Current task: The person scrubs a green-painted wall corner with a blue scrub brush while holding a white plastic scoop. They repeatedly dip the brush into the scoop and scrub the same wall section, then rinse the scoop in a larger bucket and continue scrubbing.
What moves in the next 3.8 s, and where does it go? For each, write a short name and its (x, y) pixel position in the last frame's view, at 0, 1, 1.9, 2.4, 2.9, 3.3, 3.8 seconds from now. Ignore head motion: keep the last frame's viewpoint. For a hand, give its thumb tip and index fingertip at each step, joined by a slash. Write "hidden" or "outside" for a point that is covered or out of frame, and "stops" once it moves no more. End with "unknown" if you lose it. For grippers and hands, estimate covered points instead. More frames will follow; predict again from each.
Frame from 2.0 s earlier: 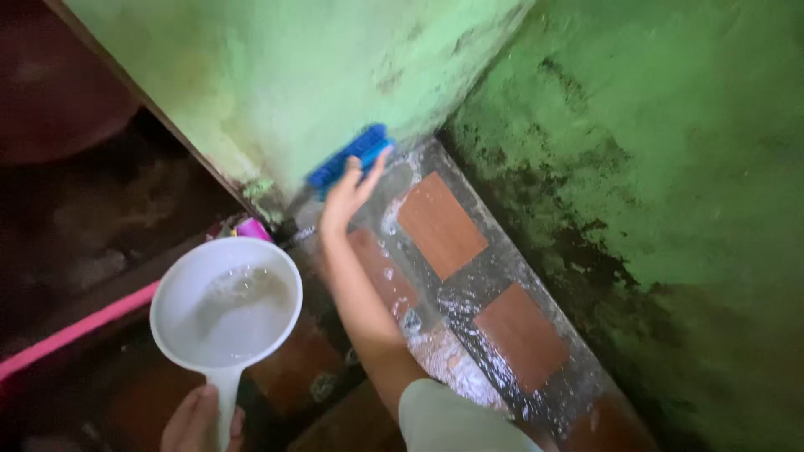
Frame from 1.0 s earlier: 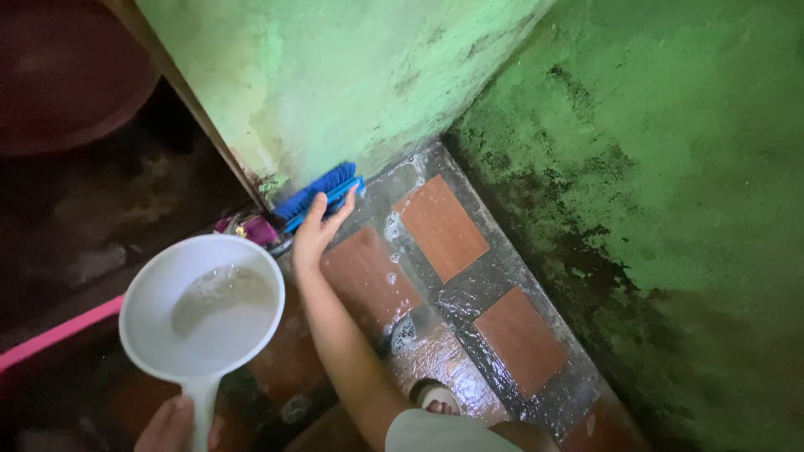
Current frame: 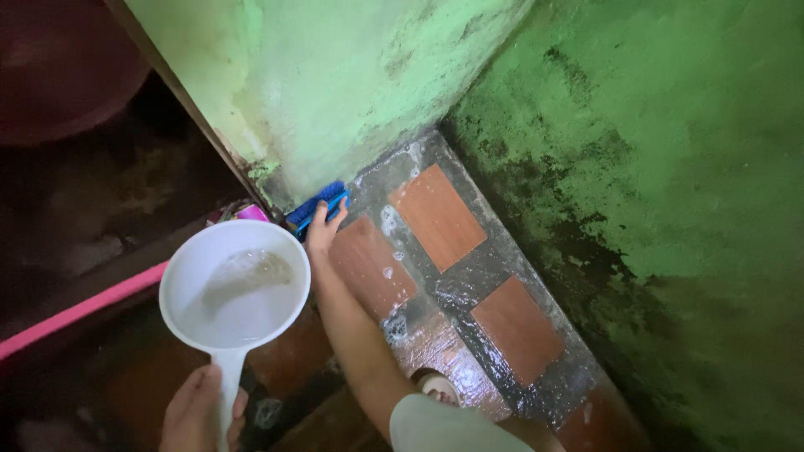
blue scrub brush: (317, 208) (320, 181) (336, 175) (350, 179) (345, 165) (366, 141) (382, 165)
white plastic scoop: (235, 288) (235, 286) (238, 284) (254, 273) (255, 279) (265, 276) (284, 271)
left hand: (213, 367)/(231, 383) (218, 372)/(236, 381) (217, 363)/(236, 376) (233, 343)/(248, 357) (238, 353)/(257, 382) (245, 349)/(262, 372) (263, 333)/(278, 351)
right hand: (325, 202)/(346, 199) (324, 178)/(356, 170) (342, 171)/(371, 162) (358, 169)/(375, 168) (347, 165)/(379, 155) (371, 139)/(403, 131) (389, 158)/(406, 156)

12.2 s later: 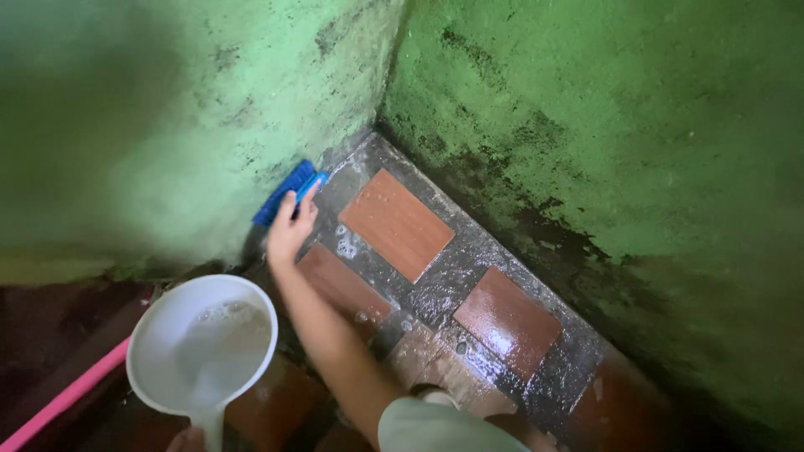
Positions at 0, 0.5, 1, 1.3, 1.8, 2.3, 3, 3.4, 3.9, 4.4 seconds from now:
blue scrub brush: (289, 193) (346, 230) (320, 268) (320, 280) (320, 284) (324, 299) (305, 425) stops
white plastic scoop: (203, 345) (242, 362) (268, 322) (275, 324) (280, 329) (281, 327) (263, 336) (303, 337) (325, 329) (301, 317)
left hand: (220, 414)/(235, 423) (221, 426)/outside (262, 378)/(270, 406) (273, 374)/(278, 389) (278, 376)/(285, 388) (277, 373)/(283, 374) (281, 391)/(261, 381) (310, 387)/(293, 382) (333, 379)/(315, 368) (307, 370)/(296, 361)
right hand: (292, 191)/(313, 178) (343, 226)/(361, 199) (329, 264)/(325, 230) (332, 266)/(325, 234) (333, 266)/(324, 235) (338, 274)/(323, 244) (309, 304)/(293, 301) (319, 334)/(317, 327) (341, 302)/(334, 307) (316, 244)/(299, 245)

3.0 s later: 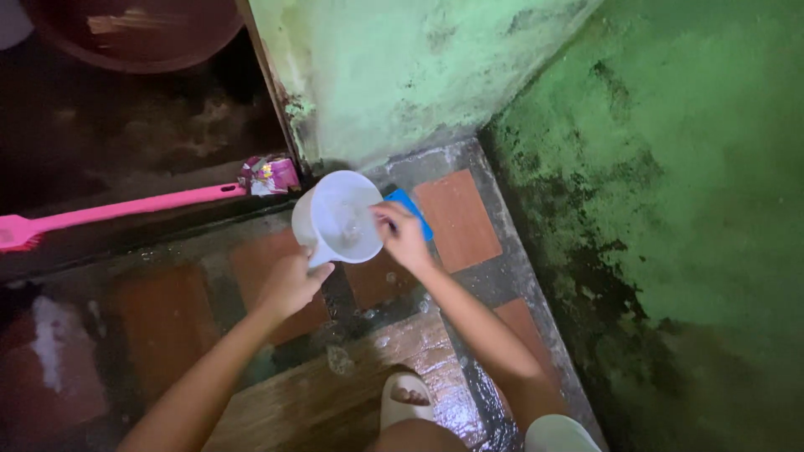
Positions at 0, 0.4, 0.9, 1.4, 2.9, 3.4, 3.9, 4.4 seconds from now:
blue scrub brush: (407, 213) (407, 213) (407, 213) (407, 213) (397, 217) outside (335, 41) (375, 128)
white plastic scoop: (339, 220) (361, 244) (376, 252) (363, 232) (331, 239) (332, 237) (331, 228) (324, 226)
left hand: (333, 266)/(315, 257) (347, 284)/(331, 279) (363, 293)/(349, 283) (348, 274)/(336, 268) (317, 274)/(316, 282) (317, 270)/(315, 280) (312, 266)/(310, 279) (302, 262)/(306, 277)
right hand: (377, 223)/(369, 212) (356, 267)/(356, 262) (390, 247)/(382, 249) (413, 175)/(399, 169) (390, 239)/(407, 208) (324, 9)/outside (340, 56)/(364, 67) (385, 127)/(364, 139)

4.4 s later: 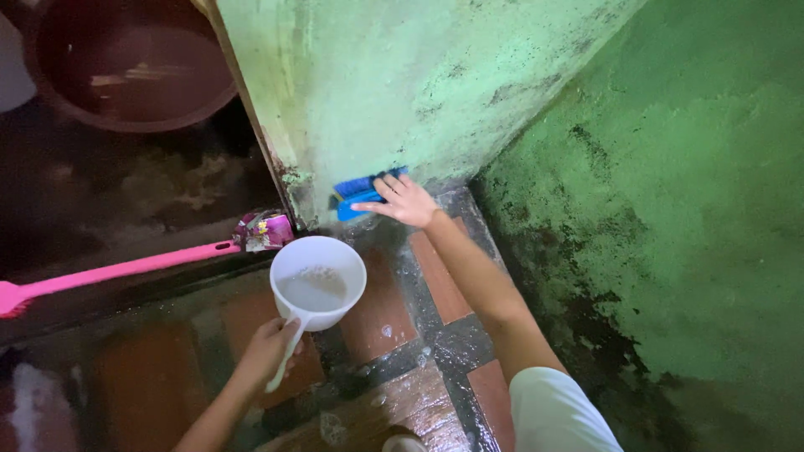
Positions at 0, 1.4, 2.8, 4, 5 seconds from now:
blue scrub brush: (368, 195) (409, 123) (431, 90) outside (483, 34)
white plastic scoop: (318, 281) (316, 274) (357, 260) (378, 238) (406, 237)
left hand: (296, 319)/(299, 335) (289, 316)/(297, 338) (341, 285)/(349, 302) (375, 285)/(380, 302) (401, 301)/(399, 309)
right hand: (378, 186)/(358, 198) (420, 112)/(406, 100) (402, 121)/(430, 83) (318, 68)/(354, 28) (453, 75)/(495, 35)

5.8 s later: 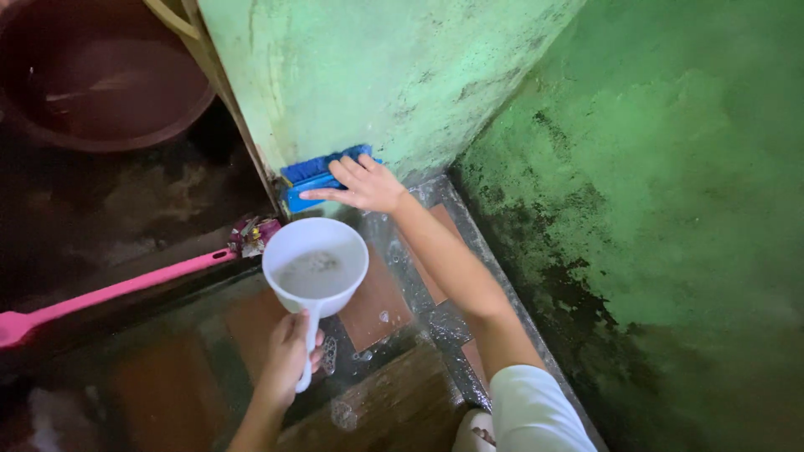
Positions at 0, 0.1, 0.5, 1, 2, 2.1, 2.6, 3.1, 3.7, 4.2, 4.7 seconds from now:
blue scrub brush: (324, 180) (327, 168) (321, 122) (350, 108) (436, 43) (416, 90) (432, 76) (394, 165) (376, 50) (474, 23) (531, 40)
white plastic scoop: (315, 265) (312, 264) (316, 276) (314, 267) (327, 270) (325, 268) (338, 266) (337, 254) (349, 261) (326, 256) (329, 261)
left hand: (307, 312)/(317, 327) (305, 311)/(315, 326) (301, 319)/(307, 339) (303, 316)/(309, 332) (315, 313)/(317, 332) (315, 313)/(320, 331) (325, 309)/(328, 327) (326, 302)/(331, 320) (338, 302)/(338, 322) (318, 299)/(321, 318) (316, 303)/(319, 323)
right hand: (322, 173)/(303, 189) (319, 166)/(308, 175) (313, 133)/(337, 130) (333, 117)/(358, 115) (423, 67)/(439, 74) (415, 100)/(426, 107) (417, 91)/(441, 70) (390, 179)/(394, 166) (365, 85)/(380, 55) (428, 48)/(489, 20) (531, 26)/(562, 23)

